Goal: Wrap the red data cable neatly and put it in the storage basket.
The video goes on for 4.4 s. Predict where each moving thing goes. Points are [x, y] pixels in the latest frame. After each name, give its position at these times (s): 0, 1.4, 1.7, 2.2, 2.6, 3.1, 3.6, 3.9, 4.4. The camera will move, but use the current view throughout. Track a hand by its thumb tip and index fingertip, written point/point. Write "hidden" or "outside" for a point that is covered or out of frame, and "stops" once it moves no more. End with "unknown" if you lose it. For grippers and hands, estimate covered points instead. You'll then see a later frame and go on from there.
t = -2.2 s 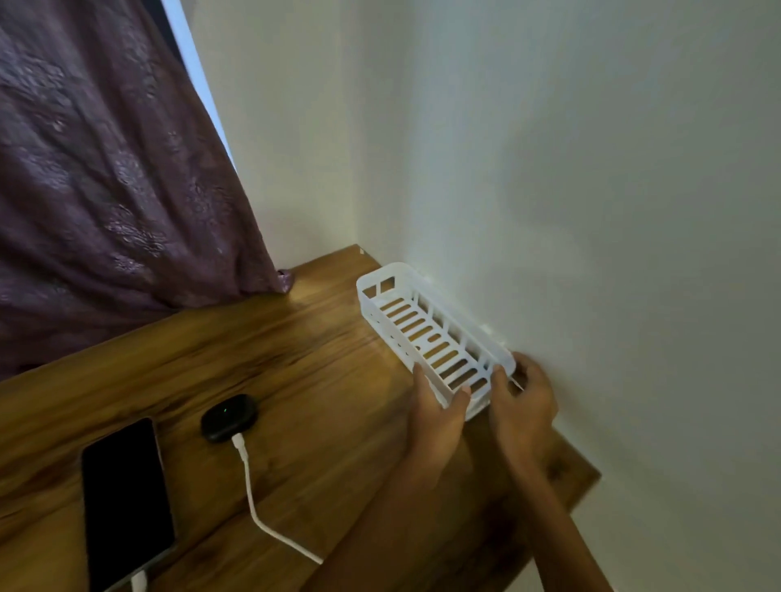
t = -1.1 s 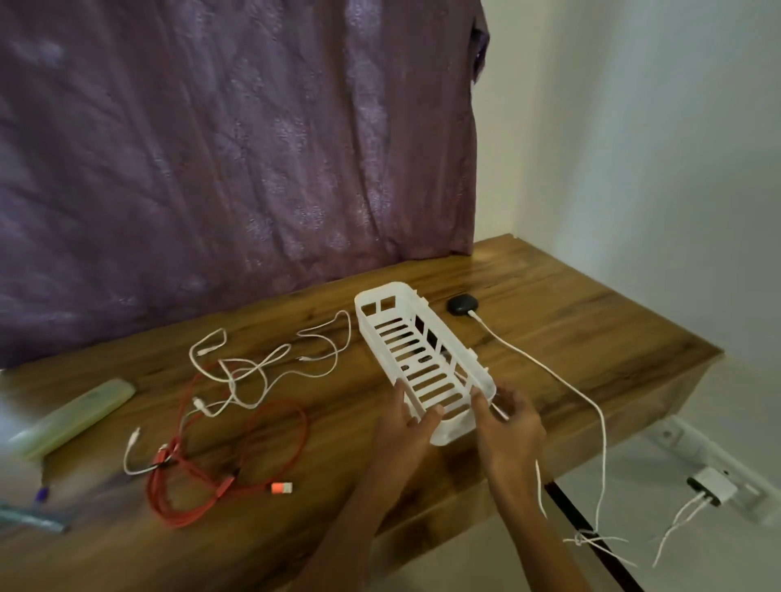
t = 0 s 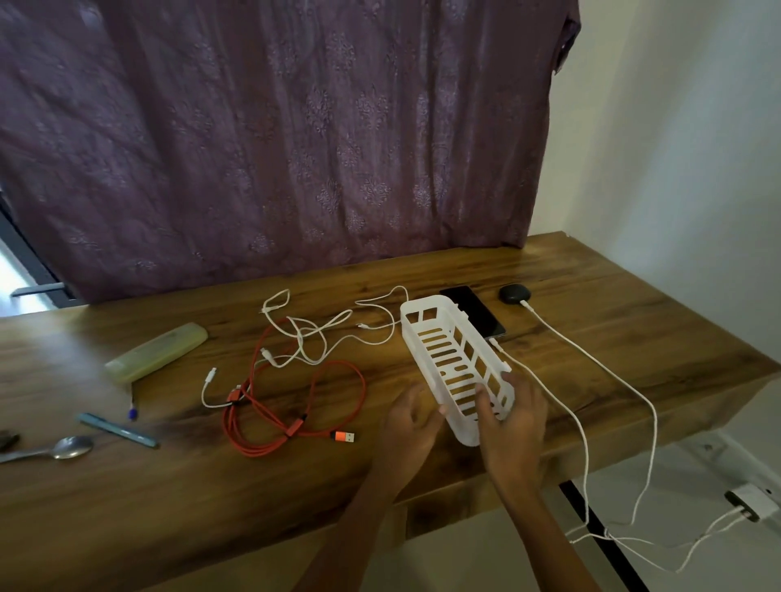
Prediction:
white slotted plastic basket: [454, 366] [373, 304] stops
red data cable: [287, 415] [309, 348] [309, 226] [305, 156] [295, 184] [277, 171] [292, 162] [313, 175] [309, 161]
left hand: [446, 404]/[431, 377] [251, 328]/[255, 334] [243, 239]/[261, 247] [196, 115]/[210, 133] [143, 46]/[165, 58] [160, 56]/[174, 73] [196, 65]/[230, 92] [203, 64]/[240, 97] [169, 36]/[220, 64]
right hand: [475, 386]/[499, 372] [295, 281]/[283, 282] [316, 190]/[306, 185] [295, 139]/[299, 134] [250, 201]/[250, 190] [252, 200]/[227, 178] [185, 75]/[180, 78] [216, 56]/[207, 50] [306, 115]/[288, 121]

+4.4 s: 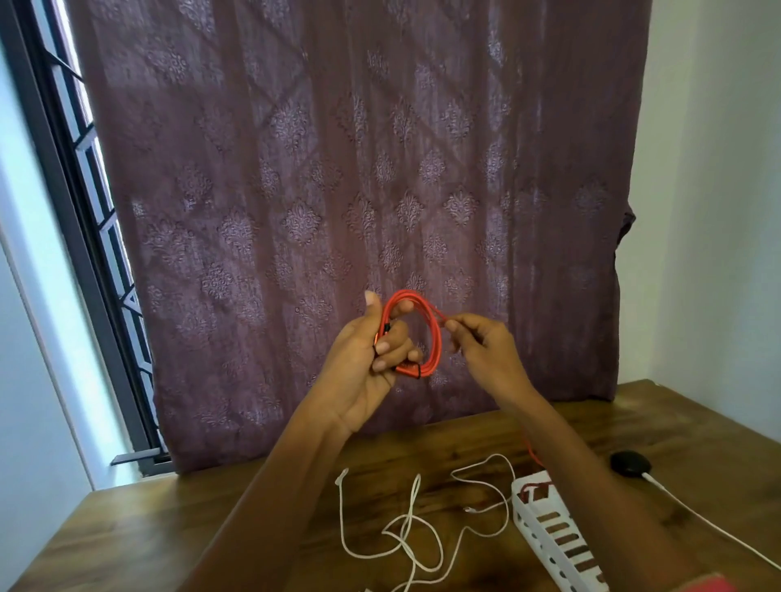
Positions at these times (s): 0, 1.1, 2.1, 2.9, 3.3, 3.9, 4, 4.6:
red data cable: [410, 334] [389, 350] [399, 334] [378, 362] [413, 388] [443, 390] [444, 388] [409, 390]
left hand: [375, 290]/[418, 311] [394, 329]/[409, 323] [371, 294]/[398, 304] [377, 331]/[398, 331] [415, 352]/[430, 386] [410, 337]/[440, 364] [401, 336]/[437, 363] [374, 345]/[400, 365]
right hand: [449, 321]/[437, 330] [415, 347]/[396, 350] [429, 340]/[423, 362] [412, 429]/[399, 423] [424, 384]/[424, 384] [453, 330]/[436, 322] [449, 337]/[437, 327] [428, 378]/[416, 380]

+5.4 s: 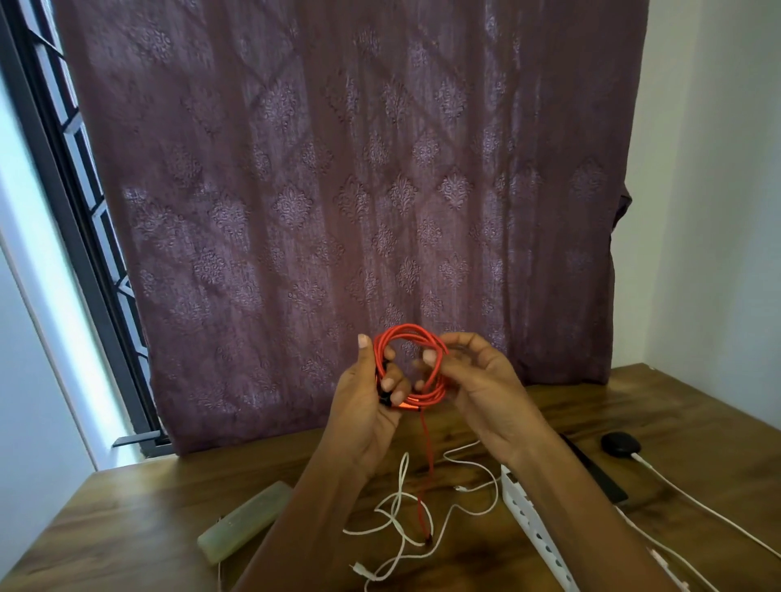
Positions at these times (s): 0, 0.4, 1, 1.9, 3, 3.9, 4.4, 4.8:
red data cable: [409, 366] [403, 365] [390, 360] [369, 356] [426, 387] [431, 380] [430, 384] [425, 363]
left hand: [362, 335]/[398, 355] [356, 336]/[391, 355] [345, 341]/[376, 354] [322, 341]/[350, 350] [429, 347]/[447, 346] [404, 351]/[419, 338] [400, 354]/[418, 347] [391, 345]/[403, 332]
right hand: [425, 356]/[434, 338] [438, 351]/[426, 376] [479, 333]/[476, 325] [496, 369]/[478, 376] [438, 351]/[438, 349] [441, 365]/[434, 366] [446, 361]/[440, 370] [427, 376]/[439, 377]

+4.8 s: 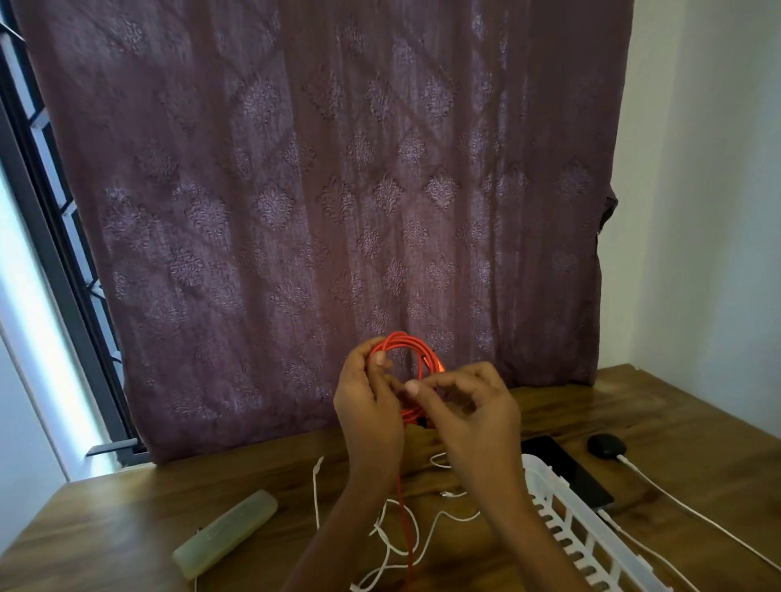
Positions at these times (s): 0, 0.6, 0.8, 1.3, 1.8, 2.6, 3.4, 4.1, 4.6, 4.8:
red data cable: [406, 370] [401, 386] [400, 390] [411, 394] [421, 417] [403, 403] [402, 397] [408, 411] [401, 405] [406, 405]
left hand: [372, 351]/[385, 338] [364, 362]/[377, 347] [367, 362]/[383, 351] [375, 354]/[380, 344] [413, 374]/[433, 378] [377, 368]/[396, 370] [380, 363]/[390, 364] [398, 377]/[404, 352] [383, 374]/[384, 351] [386, 379]/[387, 357]
right hand: [408, 384]/[421, 385] [436, 362]/[448, 383] [445, 358]/[445, 366] [451, 370]/[435, 367] [460, 370]/[460, 352] [510, 312]/[493, 320] [421, 377]/[414, 366] [430, 372]/[425, 368] [408, 408]/[418, 373] [414, 408]/[417, 368]

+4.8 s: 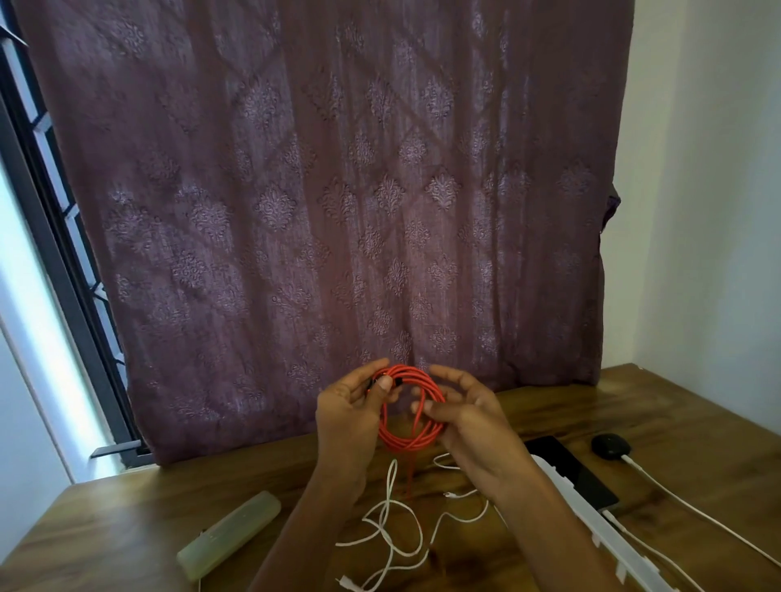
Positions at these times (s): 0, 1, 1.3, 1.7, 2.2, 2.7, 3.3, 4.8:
red data cable: [409, 406] [425, 402] [437, 401] [443, 402] [487, 430] [464, 408] [467, 410] [509, 447]
left hand: [388, 380]/[389, 358] [409, 377]/[397, 351] [417, 377]/[406, 351] [422, 381]/[412, 355] [477, 399]/[490, 379] [443, 382]/[451, 369] [445, 382]/[449, 368] [503, 400]/[514, 384]
right hand: [417, 409]/[420, 369] [449, 378]/[466, 410] [482, 371]/[478, 396] [488, 383]/[478, 393] [488, 373]/[480, 378] [470, 387]/[465, 369] [479, 383]/[479, 372] [511, 379]/[508, 389]

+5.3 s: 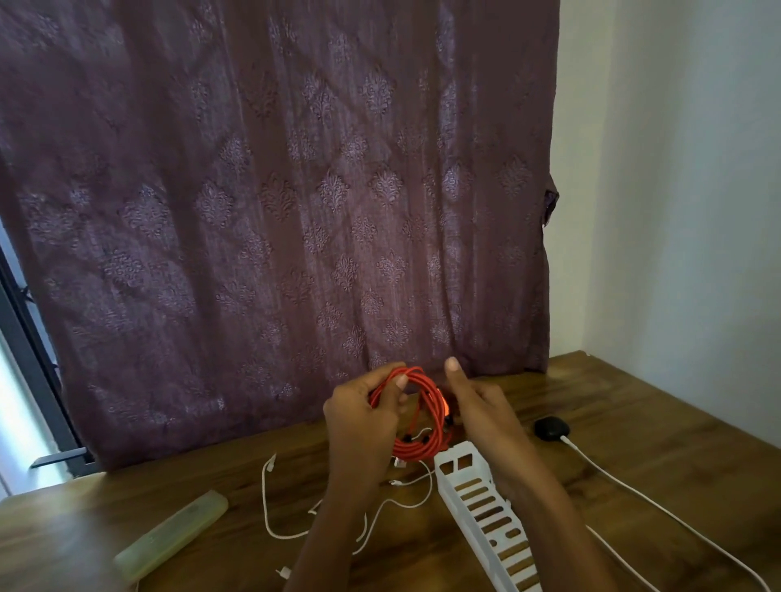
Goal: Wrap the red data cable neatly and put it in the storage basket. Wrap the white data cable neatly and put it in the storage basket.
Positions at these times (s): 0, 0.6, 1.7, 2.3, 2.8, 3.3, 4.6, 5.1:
red data cable: [412, 413] [412, 408] [439, 429] [549, 547] [539, 567] [541, 573] [490, 589] [490, 589]
white data cable: [383, 504] [383, 504] [383, 504] [383, 504] [383, 504] [383, 504] [227, 571] [104, 423]
left hand: [400, 374]/[402, 358] [396, 373]/[400, 351] [411, 417]/[413, 413] [534, 586]/[501, 514] [534, 586]/[493, 515] outside/[499, 521] outside [242, 423]/[254, 441]
right hand: [436, 369]/[420, 407] [418, 392]/[409, 377] [474, 418]/[476, 419] [564, 516]/[563, 518] [549, 542]/[554, 535] [558, 554]/[563, 550] outside/[256, 587] [304, 404]/[305, 404]

